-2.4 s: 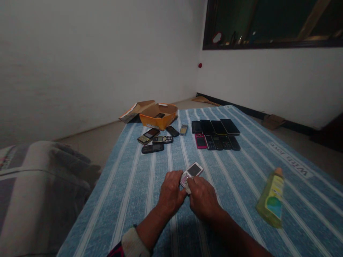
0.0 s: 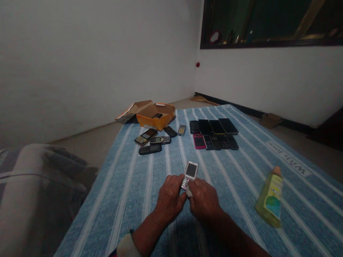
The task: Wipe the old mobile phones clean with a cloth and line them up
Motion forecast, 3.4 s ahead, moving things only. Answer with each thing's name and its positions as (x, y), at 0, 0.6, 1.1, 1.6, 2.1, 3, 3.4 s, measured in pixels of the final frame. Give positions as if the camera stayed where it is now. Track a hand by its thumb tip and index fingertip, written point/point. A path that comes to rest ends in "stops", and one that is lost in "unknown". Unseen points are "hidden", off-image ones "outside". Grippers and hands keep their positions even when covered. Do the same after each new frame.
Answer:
small crumpled white cloth: (189, 191) (187, 195) (195, 184) (203, 179) (202, 178) stops
left hand: (185, 190)/(186, 178) (186, 190)/(187, 179) (190, 192)/(194, 177) (186, 184)/(189, 168) (188, 181)/(190, 157) (186, 180)/(187, 160) (187, 179)/(187, 160)
right hand: (194, 194)/(188, 188) (193, 196)/(187, 192) (199, 188)/(191, 180) (205, 182)/(197, 178) (206, 183)/(197, 175) (205, 181)/(198, 173) (205, 180)/(198, 172)

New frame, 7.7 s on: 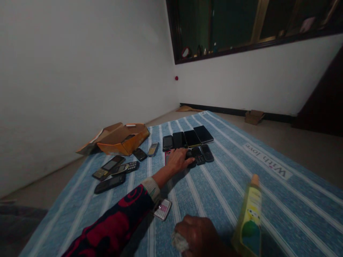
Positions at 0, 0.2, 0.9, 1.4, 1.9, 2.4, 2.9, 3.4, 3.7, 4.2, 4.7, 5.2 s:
silver keypad phone: (160, 207) (160, 207) (160, 207) (160, 207) (160, 207) (160, 207) (160, 207) (160, 207) (158, 207) (155, 205) (156, 198) (156, 197)
small crumpled white cloth: (180, 243) (181, 239) (183, 235) (184, 236) (185, 237) (187, 235) (187, 234) (187, 230) (181, 211) (166, 207) (154, 216) (156, 202)
left hand: (193, 159)/(189, 156) (182, 163)/(180, 161) (180, 162)/(178, 160) (184, 157)/(179, 155) (184, 157)/(179, 156) (166, 163)/(168, 158) (167, 158)/(171, 156) (155, 176)/(158, 172) (141, 220)/(156, 190) (147, 218)/(153, 196) (151, 209)/(152, 191) (150, 211)/(152, 193)
right hand: outside/(179, 241) (188, 256)/(179, 242) (188, 246)/(181, 242) (190, 249)/(181, 243) (190, 248)/(181, 242) (189, 244)/(180, 239) (184, 241)/(180, 239) (184, 237)/(180, 236) (186, 217)/(177, 216) (174, 207)/(165, 209) (161, 213)/(155, 215) (159, 212)/(152, 209)

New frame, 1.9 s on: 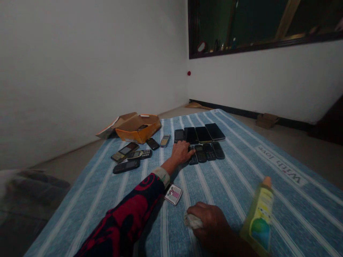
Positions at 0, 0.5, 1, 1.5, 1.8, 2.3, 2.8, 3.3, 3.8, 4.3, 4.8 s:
silver keypad phone: (171, 193) (171, 193) (171, 193) (171, 193) (168, 191) (165, 189) (166, 184) (167, 182) stops
small crumpled white cloth: (193, 221) (195, 219) (195, 218) (195, 215) (190, 198) (176, 193) (165, 198) (167, 187) (164, 190) (165, 189) (167, 186)
left hand: (194, 150)/(189, 149) (176, 154)/(178, 149) (178, 149)/(181, 148) (166, 164)/(169, 161) (153, 200)/(167, 176) (158, 200)/(164, 181) (162, 192)/(163, 177) stops
right hand: (197, 231)/(188, 225) (196, 227)/(188, 222) (192, 224)/(188, 222) (192, 220)/(188, 219) (194, 204)/(186, 202) (183, 194)/(175, 194) (171, 197)/(166, 198) (169, 196)/(163, 193) (166, 200)/(161, 193) (164, 202)/(159, 195) (167, 195)/(161, 192)

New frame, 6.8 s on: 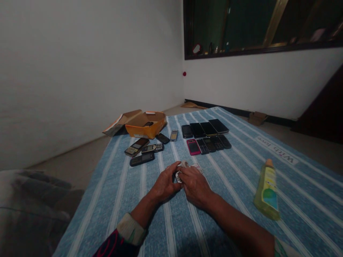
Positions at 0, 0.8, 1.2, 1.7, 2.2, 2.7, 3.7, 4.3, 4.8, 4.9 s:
small crumpled white cloth: (183, 166) (182, 169) (186, 168) (187, 167) (189, 166) (188, 167) (188, 166) (193, 165) (195, 164) (192, 167)
left hand: (181, 184)/(181, 162) (181, 184)/(180, 162) (181, 184)/(180, 162) (180, 184)/(179, 164) (181, 184)/(181, 170) stops
right hand: (183, 181)/(177, 180) (183, 183)/(178, 185) (186, 181)/(181, 183) (187, 181)/(182, 183) (189, 182)/(181, 178) (184, 179)/(178, 177) (186, 177)/(179, 174) (194, 176)/(185, 172) stops

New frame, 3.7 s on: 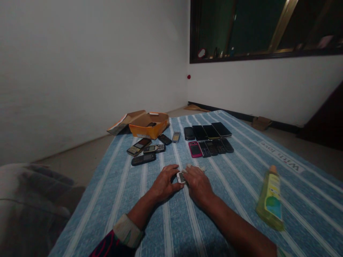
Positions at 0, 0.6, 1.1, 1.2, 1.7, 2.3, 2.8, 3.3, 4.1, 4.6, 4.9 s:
small crumpled white cloth: (189, 168) (194, 168) (196, 167) (193, 169) (195, 168) (199, 168) (196, 168) (191, 171) (190, 173) (189, 170) (188, 169)
left hand: (182, 186)/(182, 174) (182, 186)/(182, 173) (182, 186)/(183, 173) (182, 186)/(182, 173) (182, 186)/(182, 174) (183, 185)/(182, 173) (182, 186)/(183, 172) (183, 181)/(185, 172) (178, 178)/(181, 172) stops
right hand: (186, 180)/(180, 175) (194, 179)/(185, 174) (197, 178)/(188, 172) (197, 178)/(187, 174) (198, 178)/(189, 173) (204, 175)/(194, 168) (201, 175)/(191, 168) (196, 176)/(188, 172) (196, 175)/(187, 174) (193, 175)/(185, 172) (191, 176)/(184, 172)

